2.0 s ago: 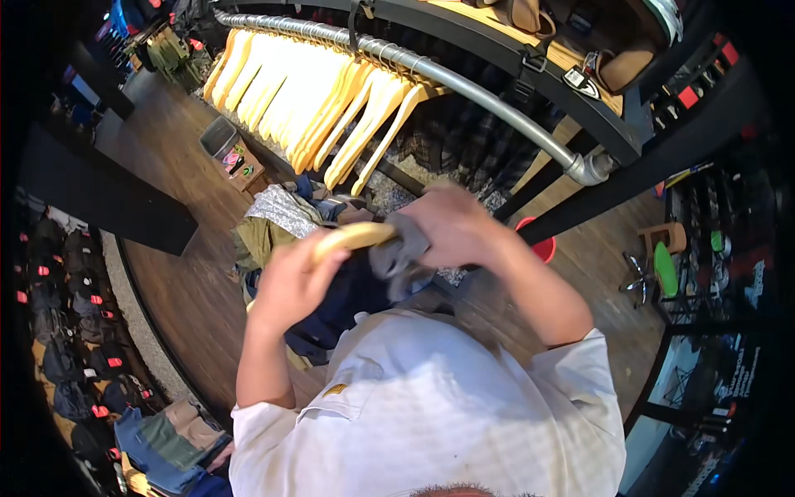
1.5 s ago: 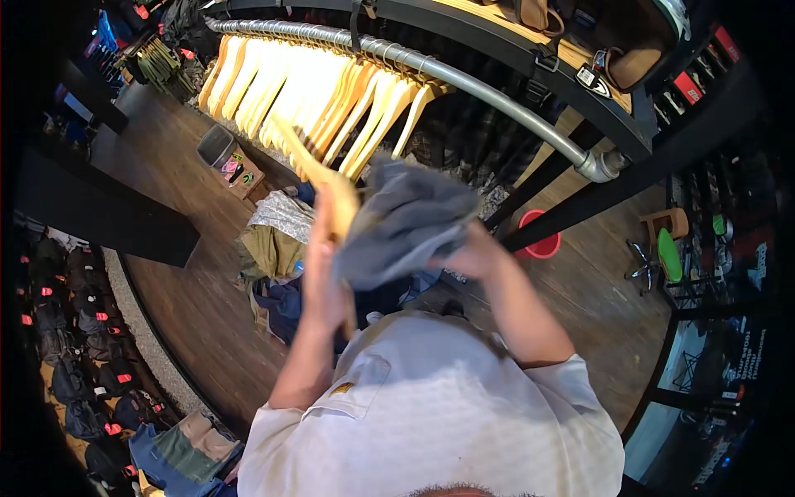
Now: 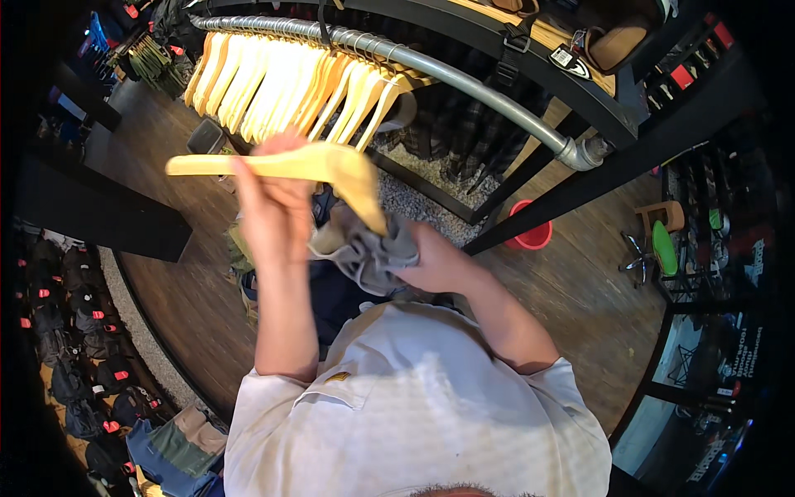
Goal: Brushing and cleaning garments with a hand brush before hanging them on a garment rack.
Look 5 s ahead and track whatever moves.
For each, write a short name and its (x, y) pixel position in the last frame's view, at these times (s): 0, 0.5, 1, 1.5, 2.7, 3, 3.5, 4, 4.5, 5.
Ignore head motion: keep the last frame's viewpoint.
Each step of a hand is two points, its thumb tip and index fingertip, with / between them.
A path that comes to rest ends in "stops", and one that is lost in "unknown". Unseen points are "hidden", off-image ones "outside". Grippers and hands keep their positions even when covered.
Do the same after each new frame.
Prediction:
wooden hanger: (333, 164) (249, 220) (334, 257) (342, 217) (445, 131) (447, 116) (454, 120) stops
grey cloth: (366, 251) (390, 281) (376, 235) (464, 204) (611, 79) (625, 92) stops
left hand: (236, 160)/(284, 138) (238, 200)/(233, 170) (312, 282)/(345, 257) (329, 230)/(321, 254) (435, 132)/(428, 121) (440, 119)/(433, 114) (408, 193)/(396, 156) (351, 329)/(320, 317) (318, 329)/(310, 324) (306, 311)/(304, 303)
right hand: (380, 260)/(370, 230) (398, 294)/(384, 268) (373, 258)/(362, 189) (458, 218)/(499, 157) (610, 90)/(638, 69) (589, 113)/(633, 96) (436, 234)/(431, 211) (378, 318)/(367, 302) (331, 314)/(326, 308) (320, 304)/(311, 296)

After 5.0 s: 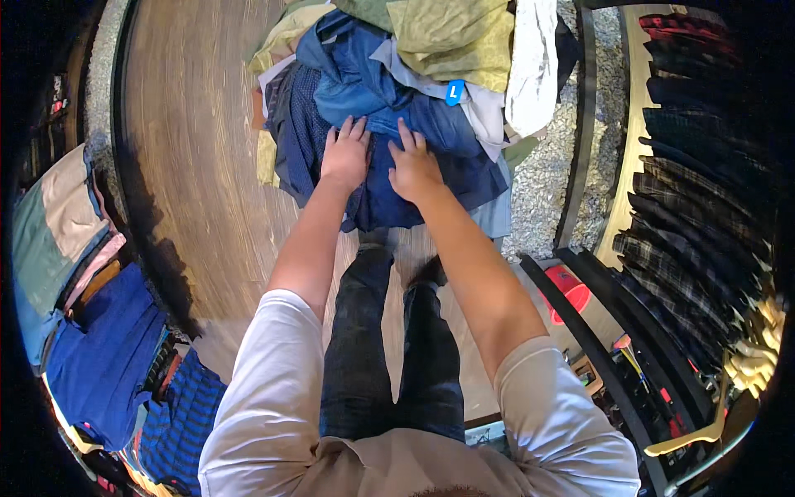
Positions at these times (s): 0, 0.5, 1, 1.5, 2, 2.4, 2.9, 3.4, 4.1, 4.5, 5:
blue denim shirt: (370, 89) (411, 70) (576, 291) (481, 494) outside (648, 474) (609, 468) (603, 447) outside outside outside
left hand: (362, 153)/(369, 137) (411, 151)/(441, 130) unknown
right hand: (394, 173)/(393, 146) (451, 134)/(478, 110) (662, 289)/(753, 262) unknown

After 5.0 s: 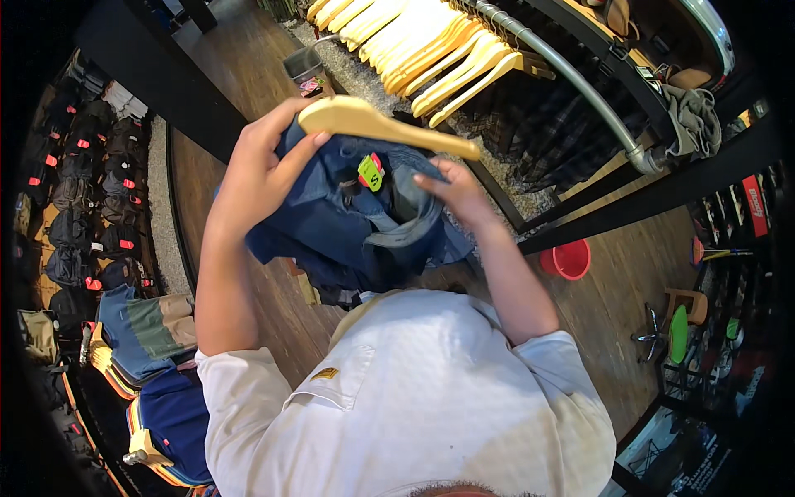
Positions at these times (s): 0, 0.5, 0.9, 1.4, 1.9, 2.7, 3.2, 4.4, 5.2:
wooden hanger: (338, 116) (314, 138) (316, 118) (440, 126) (545, 132) (559, 127) (565, 120) (571, 133) (571, 133)
blue denim shirt: (348, 214) (343, 209) (346, 196) (422, 196) (517, 194) (528, 178) (521, 160) (524, 187) (526, 186)
left hand: (323, 140)/(320, 114) (301, 157)/(298, 135) (303, 135)/(300, 113) (423, 137)/(425, 100) (557, 69)/(578, 104) (520, 149)/(510, 135) (516, 176)/(502, 160) (503, 202)/(493, 205) (507, 206)/(501, 212)
right hand: (413, 181)/(420, 174) (447, 151)/(452, 136) (439, 163)/(440, 140) (458, 173)/(476, 156) (540, 176)/(546, 173) (558, 165)/(564, 169) (558, 185)/(586, 174) (516, 216)/(519, 222) (510, 213)/(516, 214)

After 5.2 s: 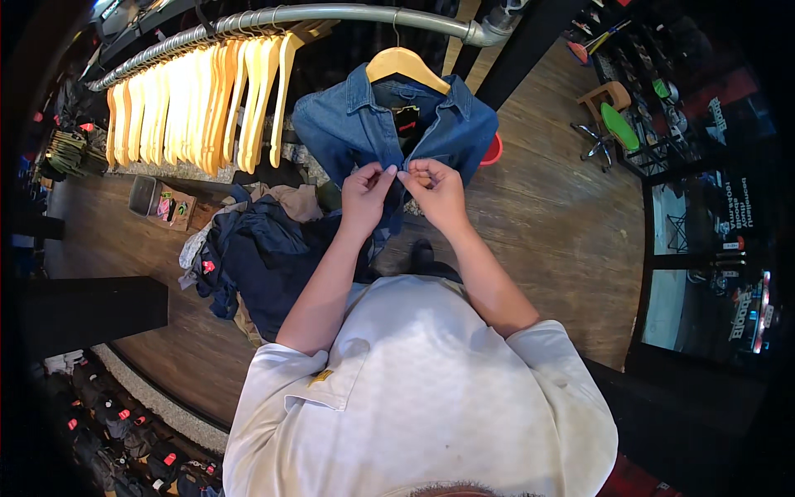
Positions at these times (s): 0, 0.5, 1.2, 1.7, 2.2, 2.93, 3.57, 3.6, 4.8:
blue denim shirt: (395, 139) (399, 136) (401, 135) (402, 135) (393, 133) (395, 131) (407, 134) (406, 134) (416, 143)
left hand: (394, 170)/(392, 179) (406, 168)/(400, 174) (415, 164)/(410, 175) (410, 163)/(400, 175) (400, 160)/(398, 171) (390, 146)/(385, 136) (400, 141)/(402, 134) (400, 142)/(402, 135) (415, 126)/(414, 122)
right hand: (401, 174)/(407, 170) (410, 169)/(415, 166) (420, 169)/(427, 167) (416, 142)/(430, 132) (413, 140)/(416, 132) (414, 150)/(419, 132) (406, 150)/(417, 134) (407, 151)/(419, 134) (415, 137)/(421, 130)

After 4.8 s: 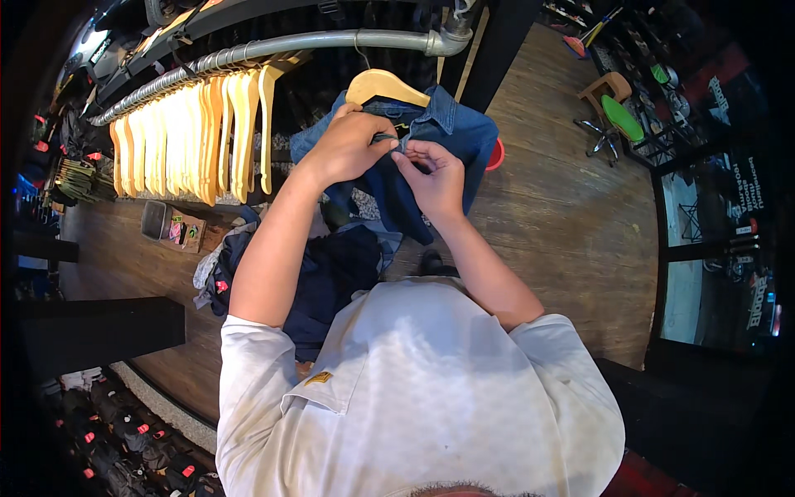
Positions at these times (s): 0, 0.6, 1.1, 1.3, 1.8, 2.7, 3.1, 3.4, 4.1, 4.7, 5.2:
blue denim shirt: (397, 162) (396, 169) (397, 169) (402, 165) (389, 160) (378, 159) (390, 166) (384, 165) (389, 169) (391, 162) (391, 160)
left hand: (393, 145)/(392, 141) (399, 148)/(419, 134) (403, 151)/(412, 136) (397, 146)/(417, 124) (377, 136)/(372, 129) (367, 124)/(362, 118) (375, 120)/(372, 121) (373, 125)/(370, 128) (375, 140)/(372, 133) (370, 126)/(372, 127) (376, 112)/(382, 112)
right hand: (396, 155)/(402, 148) (406, 153)/(411, 149) (415, 155)/(423, 151) (419, 151)/(428, 151) (411, 150)/(410, 136) (386, 136)/(382, 126) (387, 134)/(388, 121) (388, 137)/(389, 124) (390, 134)/(387, 122) (405, 133)/(402, 120) (403, 133)/(399, 121)

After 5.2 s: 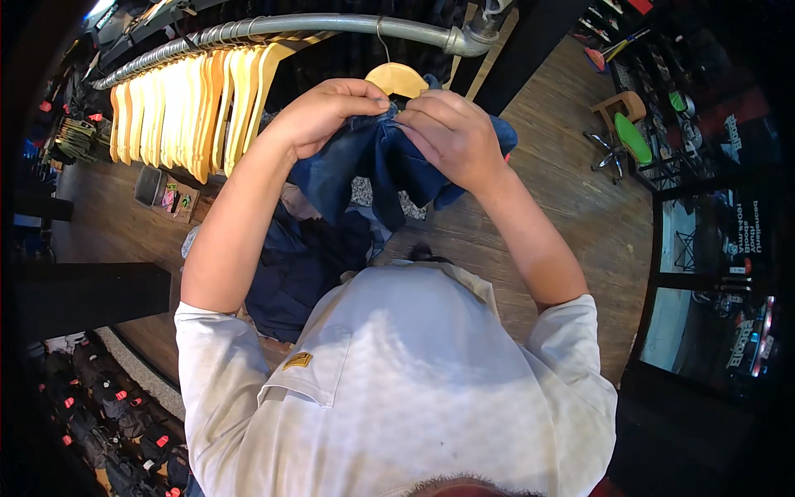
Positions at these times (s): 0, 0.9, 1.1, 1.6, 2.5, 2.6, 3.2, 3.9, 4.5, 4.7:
blue denim shirt: (391, 158) (375, 149) (374, 152) (371, 153) (375, 154) (374, 155) (374, 158) (377, 157) (378, 168) (382, 169)
left hand: (382, 105)/(389, 105) (372, 110)/(376, 112) (369, 113)/(375, 114) (361, 103)/(368, 102) (373, 108)/(375, 111) (375, 113)/(378, 113) (375, 112)/(382, 114) (379, 109)/(386, 114) (379, 132)/(391, 124) (376, 135)/(388, 122)
right hand: (408, 131)/(405, 118) (434, 132)/(418, 117) (437, 118)/(421, 102) (433, 114)/(423, 103) (394, 120)/(389, 104) (396, 122)/(391, 106) (394, 126)/(393, 111) (394, 121)/(392, 105) stops

